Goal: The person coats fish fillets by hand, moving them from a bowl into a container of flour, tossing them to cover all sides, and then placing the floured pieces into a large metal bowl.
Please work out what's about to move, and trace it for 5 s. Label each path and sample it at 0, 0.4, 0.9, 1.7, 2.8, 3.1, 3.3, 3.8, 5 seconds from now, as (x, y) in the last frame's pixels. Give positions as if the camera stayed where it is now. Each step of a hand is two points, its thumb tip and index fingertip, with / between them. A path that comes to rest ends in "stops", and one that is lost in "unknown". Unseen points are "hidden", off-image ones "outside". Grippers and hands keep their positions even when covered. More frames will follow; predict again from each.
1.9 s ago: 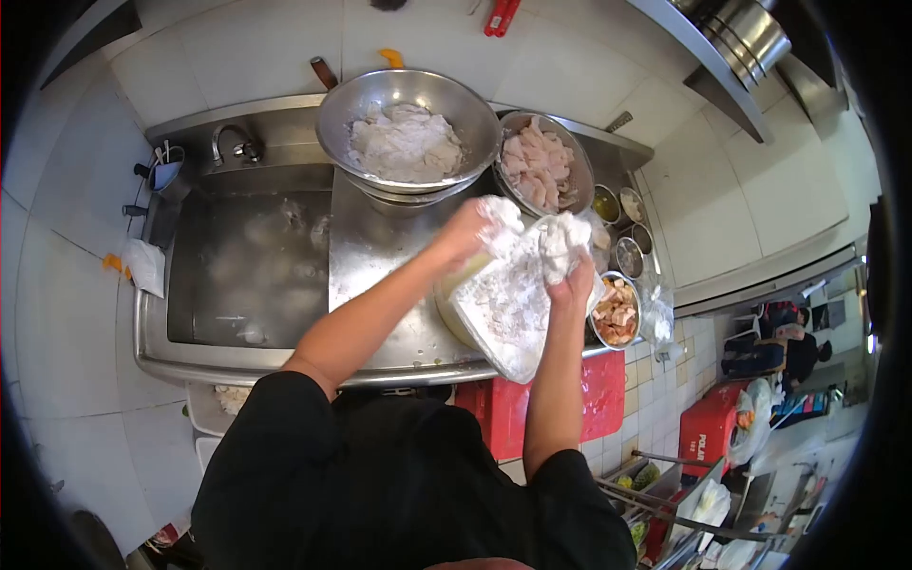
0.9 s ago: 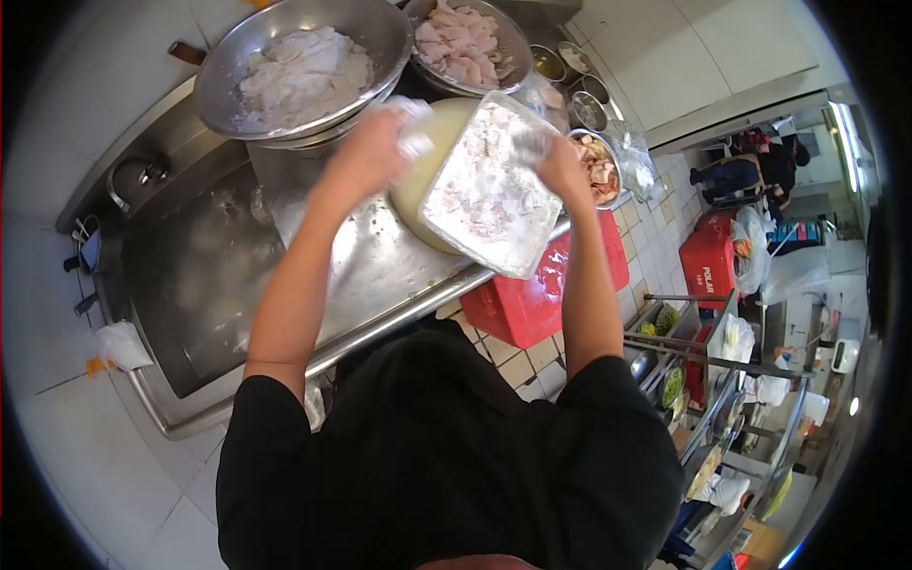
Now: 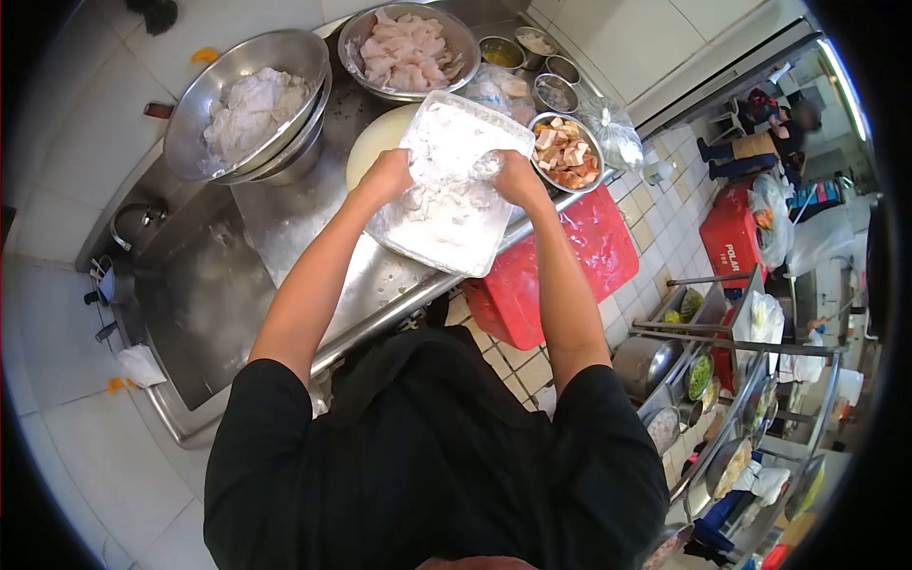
floured fish fillet: hidden hidden hidden (442, 182) (452, 185) (455, 196) (477, 194) (461, 204) (487, 197)
left hand: (409, 176)/(407, 168) (402, 151)/(405, 142) (409, 195)/(403, 178) (433, 161)/(437, 151) (453, 189)/(444, 163) (430, 175)/(433, 160) (429, 171)/(429, 156) (451, 178)/(450, 162) (436, 152)/(429, 135)
right hand: (498, 174)/(492, 156) (498, 167)/(499, 156) (486, 202)/(483, 195) (456, 181)/(451, 166) (472, 181)/(473, 163) (476, 180)/(463, 172) (493, 175)/(473, 168) (464, 196)/(457, 184) (500, 184)/(491, 172)

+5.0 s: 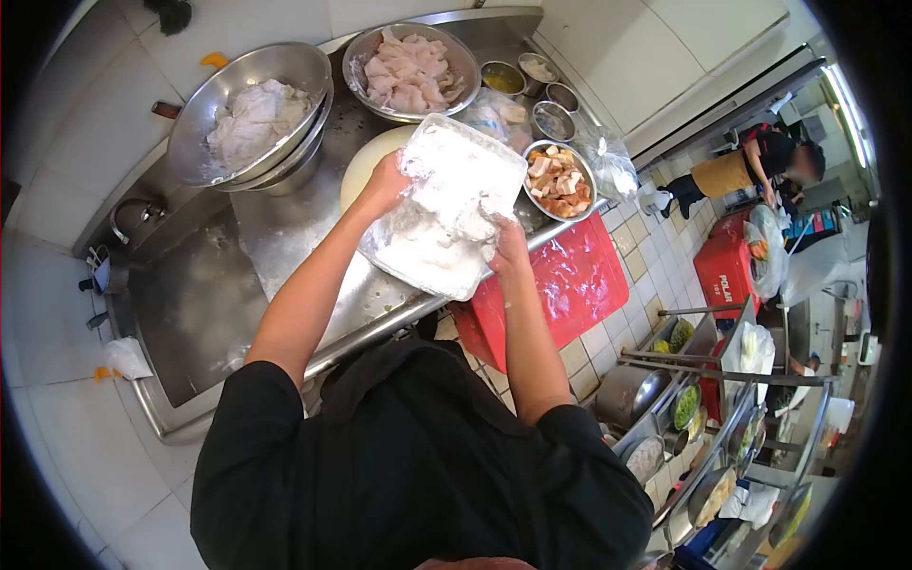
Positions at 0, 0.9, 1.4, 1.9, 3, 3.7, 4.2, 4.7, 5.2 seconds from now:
floured fish fillet: (475, 222) (445, 207) (433, 200) (459, 210) (223, 112) hidden hidden hidden hidden
floured fish fillet: hidden hidden hidden hidden hidden (456, 165) (462, 153) (458, 186) (459, 177)
left hand: (427, 175)/(421, 159) (427, 182)/(438, 175) (424, 183)/(429, 175) (347, 175)/(352, 160) (178, 183)/(172, 169) (439, 175)/(442, 146) (452, 164)/(463, 147) (430, 189)/(434, 172) (412, 156)/(416, 150)
right hand: (488, 210)/(481, 198) (446, 208)/(455, 191) (440, 198)/(447, 179) (470, 188)/(463, 178) (236, 110)/(232, 91) (452, 195)/(476, 156) (456, 176)/(476, 144) (486, 202)/(483, 184) (482, 174)/(482, 157)

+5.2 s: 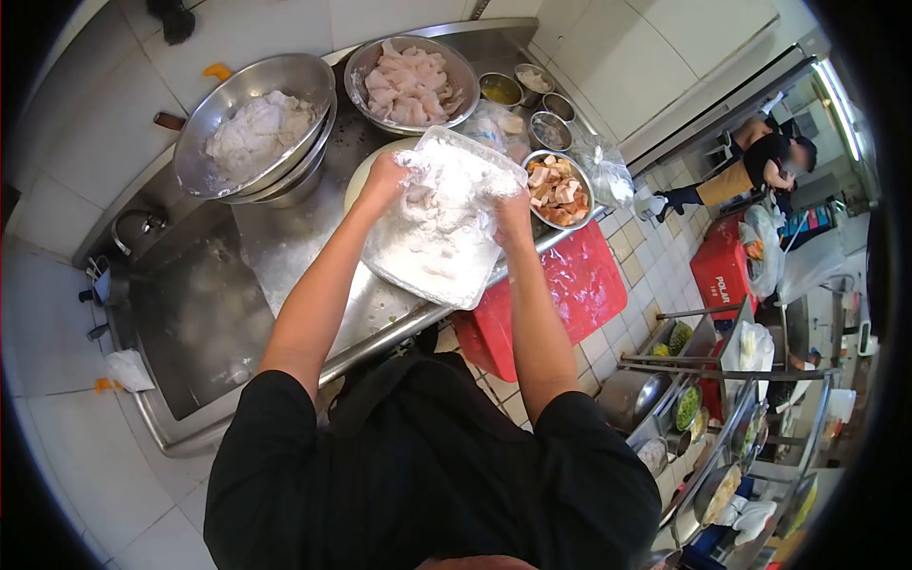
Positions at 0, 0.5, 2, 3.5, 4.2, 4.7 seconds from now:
floured fish fillet: (463, 188) (472, 191) (503, 202) (451, 204) (224, 179) (230, 164)
left hand: (417, 169)/(421, 162) (449, 188)/(448, 174) (433, 217)/(440, 200) (439, 166)/(441, 159) (276, 248)/(276, 233) (406, 199)/(407, 170)
right hand: (486, 185)/(486, 169) (491, 184)/(480, 175) (505, 188)/(506, 173) (454, 176)/(446, 167) (239, 179)/(224, 181) (483, 198)/(493, 172)

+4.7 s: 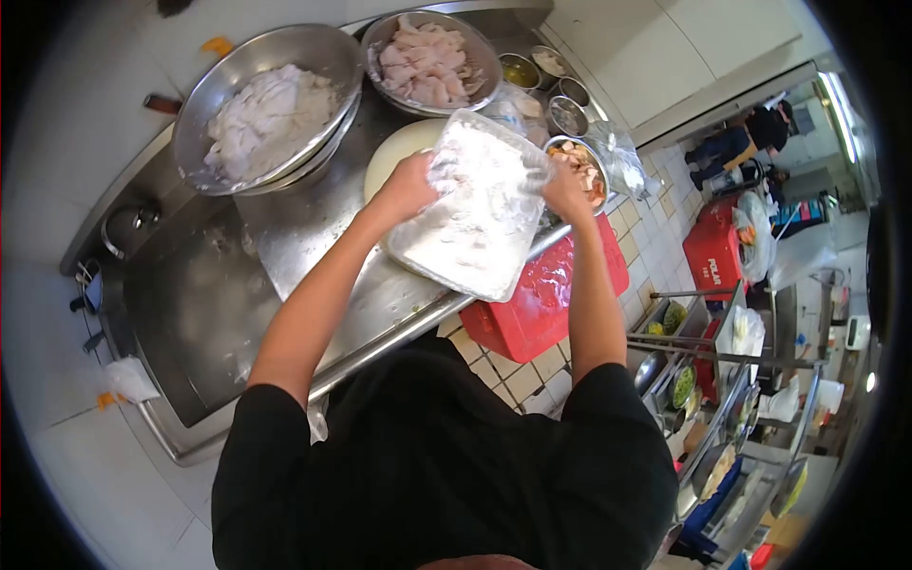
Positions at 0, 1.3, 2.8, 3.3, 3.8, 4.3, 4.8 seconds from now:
rectangular plastic flour container: (469, 205) (476, 206) (479, 208) (487, 210) (482, 208) (500, 209) (500, 209)
floured fish fillet: hidden (519, 174) (521, 173) (506, 170) (522, 180) (524, 201) (511, 210)
left hand: (449, 191)/(447, 159) (453, 195)/(460, 178) (442, 184)/(446, 177) (477, 162)/(478, 154) (455, 157)/(451, 152) (453, 165)/(446, 161) (470, 155)/(480, 153)
right hand: (522, 190)/(529, 163) (524, 186)/(520, 166) (522, 172)/(526, 162) (512, 182)/(512, 162) (531, 175)/(521, 168) (537, 183)/(523, 175) (525, 186)/(509, 178)

